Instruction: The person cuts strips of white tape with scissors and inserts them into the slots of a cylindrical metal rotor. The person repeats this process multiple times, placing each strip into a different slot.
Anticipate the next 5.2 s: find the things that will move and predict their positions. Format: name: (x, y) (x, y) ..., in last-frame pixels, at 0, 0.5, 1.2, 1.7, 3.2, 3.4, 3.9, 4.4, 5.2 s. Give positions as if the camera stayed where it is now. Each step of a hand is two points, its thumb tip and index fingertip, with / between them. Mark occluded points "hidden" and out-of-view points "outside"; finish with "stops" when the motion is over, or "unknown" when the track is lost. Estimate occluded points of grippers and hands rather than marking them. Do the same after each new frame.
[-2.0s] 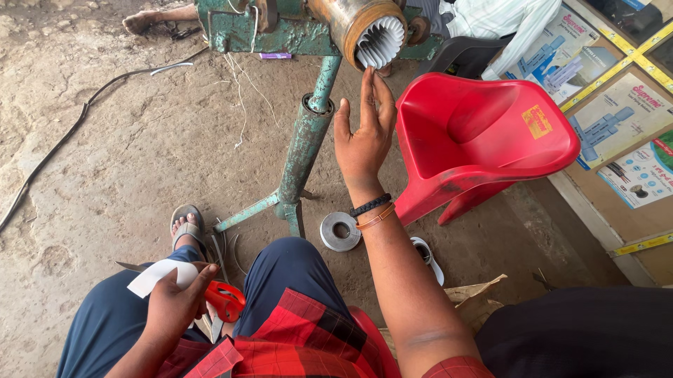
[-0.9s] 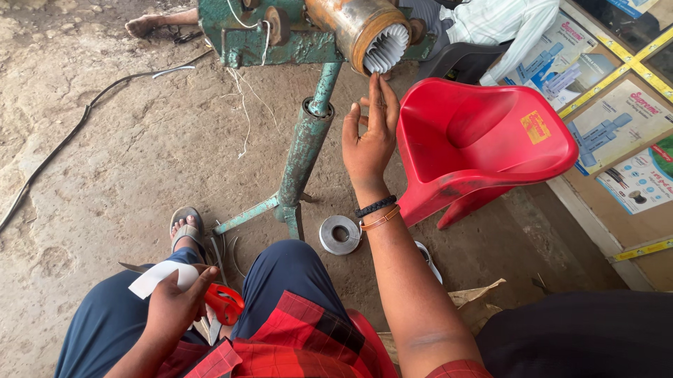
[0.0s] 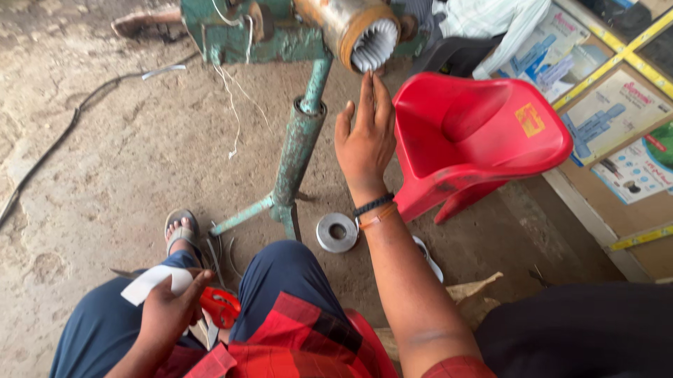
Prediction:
orange-handled scissors: (206, 297) (213, 289) (201, 264) (221, 256) (271, 227) (277, 225) (275, 228) (273, 230) (280, 228)
curved white tape strip: (154, 282) (160, 273) (136, 256) (174, 229) (228, 254) (218, 260) (218, 249) (236, 245) (225, 252)
left hand: (207, 277)/(209, 281) (206, 264)/(214, 274) (169, 234)/(190, 233) (213, 223)/(222, 223) (238, 262)/(244, 287) (210, 249)/(237, 268) (247, 265)/(239, 267) (255, 282)/(235, 277) (250, 273)/(239, 271)
right hand: (351, 105)/(369, 71) (304, 183)/(303, 174) (224, 287)/(224, 265) (231, 280)/(229, 256) (246, 257)/(250, 254) (250, 253)/(253, 253) (251, 254)/(256, 253) (242, 269)/(247, 254) (255, 257)/(254, 249)

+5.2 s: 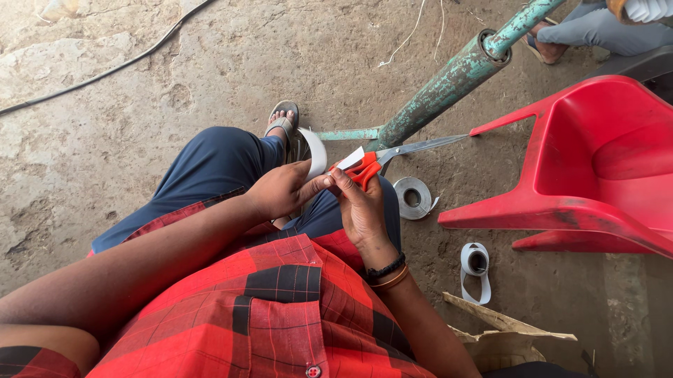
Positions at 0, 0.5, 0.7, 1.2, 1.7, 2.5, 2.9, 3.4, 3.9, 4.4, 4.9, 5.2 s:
orange-handled scissors: (379, 159) (380, 160) (374, 157) (372, 154) (390, 159) (424, 171) (407, 154) (347, 149) (322, 163) (312, 174) (305, 179) (305, 179)
curved white tape strip: (317, 152) (314, 150) (324, 147) (320, 151) (314, 147) (317, 164) (300, 139) (271, 127) (266, 126) (254, 123) (246, 119) (247, 121)
long white tape strip: (350, 160) (344, 157) (342, 156) (336, 153) (345, 159) (361, 176) (324, 168) (297, 136) (296, 122) (286, 122) (275, 112) (275, 111)
left hand: (329, 183)/(318, 177) (325, 176)/(316, 176) (326, 177)/(326, 175) (329, 181)/(327, 176) (330, 177)/(324, 171) (329, 197)/(316, 200) (321, 170)/(317, 174) (304, 146)/(302, 148) (296, 136)/(295, 142) (285, 124)/(282, 130) (279, 120)/(276, 124) (280, 123)/(278, 126)
right hand: (341, 172)/(343, 164) (347, 170)/(351, 168) (345, 170)/(347, 168) (340, 171)/(348, 165) (355, 166)/(365, 160) (395, 159)/(405, 162) (374, 160)/(375, 159) (325, 185)/(327, 165) (315, 191)/(310, 181) (312, 195)/(309, 202) (306, 200)/(307, 208) (306, 201)/(306, 206)

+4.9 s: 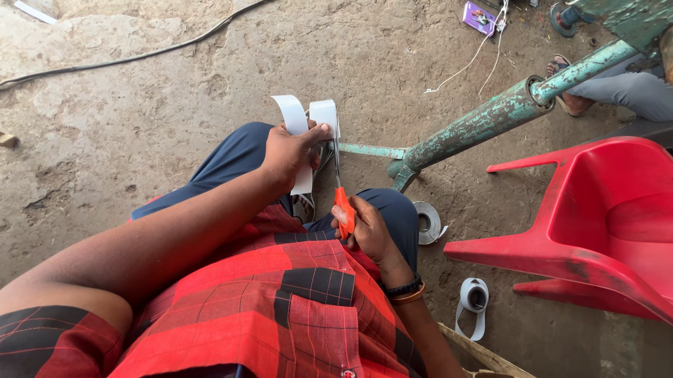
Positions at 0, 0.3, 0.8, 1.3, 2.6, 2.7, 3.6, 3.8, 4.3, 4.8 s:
curved white tape strip: (296, 121) (297, 123) (298, 120) (298, 123) (297, 121) (297, 121) (298, 118) (294, 112) (302, 106) (299, 108)
long white tape strip: (324, 119) (324, 118) (325, 116) (327, 116) (326, 113) (327, 113) (328, 109) (330, 106) (337, 112) (336, 113)

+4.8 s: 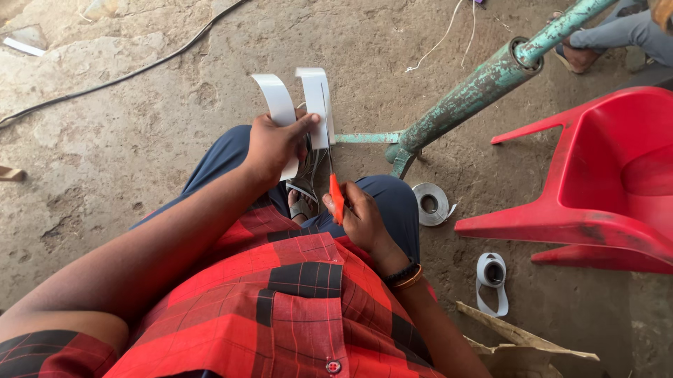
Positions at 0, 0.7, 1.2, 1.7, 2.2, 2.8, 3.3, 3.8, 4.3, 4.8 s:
curved white tape strip: (280, 106) (272, 93) (278, 92) (277, 91) (285, 103) (289, 81) (289, 82) (294, 95) (290, 80) (289, 81)
long white tape strip: (317, 105) (317, 102) (322, 109) (321, 106) (326, 108) (326, 104) (326, 100) (329, 104) stops
left hand: (317, 119)/(312, 123) (309, 100)/(309, 105) (313, 106)/(312, 110) (314, 107)/(312, 112) (319, 117)/(317, 121) (325, 106)/(317, 111) (325, 107)/(317, 113) (329, 121)/(323, 125) (326, 103)/(319, 108) (325, 108)/(319, 113)

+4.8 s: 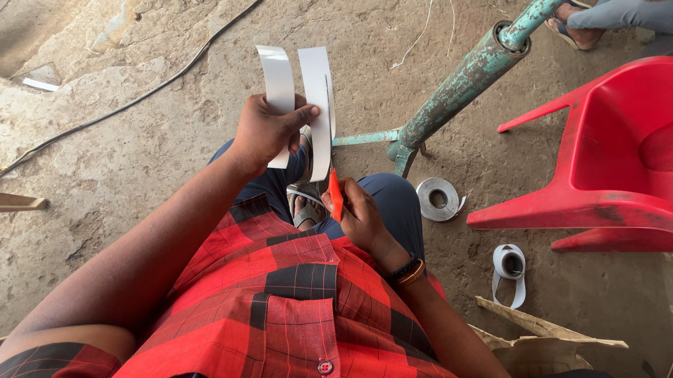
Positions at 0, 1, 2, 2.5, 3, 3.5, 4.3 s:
curved white tape strip: (279, 87) (288, 92) (291, 100) (291, 103) (289, 99) (290, 103) (292, 109)
long white tape strip: (320, 110) (324, 124) (326, 135) (328, 145) (327, 144) (327, 147) (327, 150)
left hand: (316, 111)/(312, 115) (323, 113)/(316, 122) (327, 123)/(321, 131) (328, 122)/(322, 130) (326, 120)/(321, 132) (327, 123)/(320, 136) (328, 131)/(321, 143)

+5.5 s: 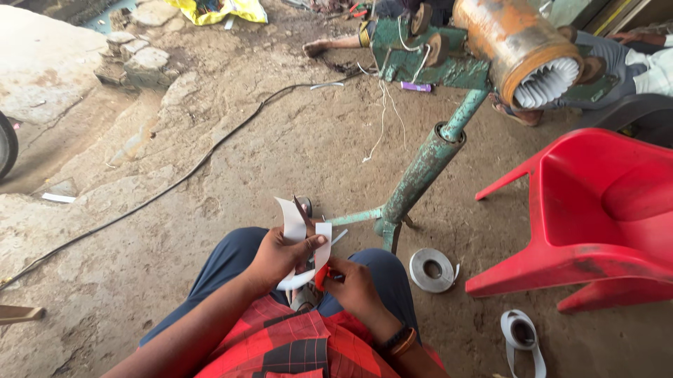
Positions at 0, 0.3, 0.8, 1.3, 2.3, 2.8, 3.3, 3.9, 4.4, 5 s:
orange-handled scissors: (320, 271) (310, 271) (313, 289) (313, 289) (312, 287) (315, 289) (304, 284) stops
curved white tape strip: (292, 222) (299, 223) (307, 220) (318, 226) (298, 232) (300, 231) (286, 236) (285, 233) (291, 234) (285, 230)
long white tape strip: (320, 256) (323, 261) (309, 271) (318, 276) (323, 251) (338, 262) (334, 271) (332, 268) (331, 266) (523, 188)
left hand: (320, 241)/(317, 242) (324, 248)/(319, 241) (320, 243)/(314, 236) (325, 255)/(324, 246) (319, 250)/(313, 249) (323, 252)/(316, 253) (308, 257)/(306, 254) (307, 255)/(308, 254) (312, 258)/(315, 256) (310, 250)/(312, 247)
right hand: (322, 277)/(319, 262) (315, 284)/(312, 273) (321, 281)/(313, 269) (337, 252)/(331, 251) (328, 261)/(333, 248) (327, 263)/(330, 246) (324, 267)/(320, 253) (325, 270)/(325, 251) (330, 274)/(332, 261) (533, 115)/(541, 99)

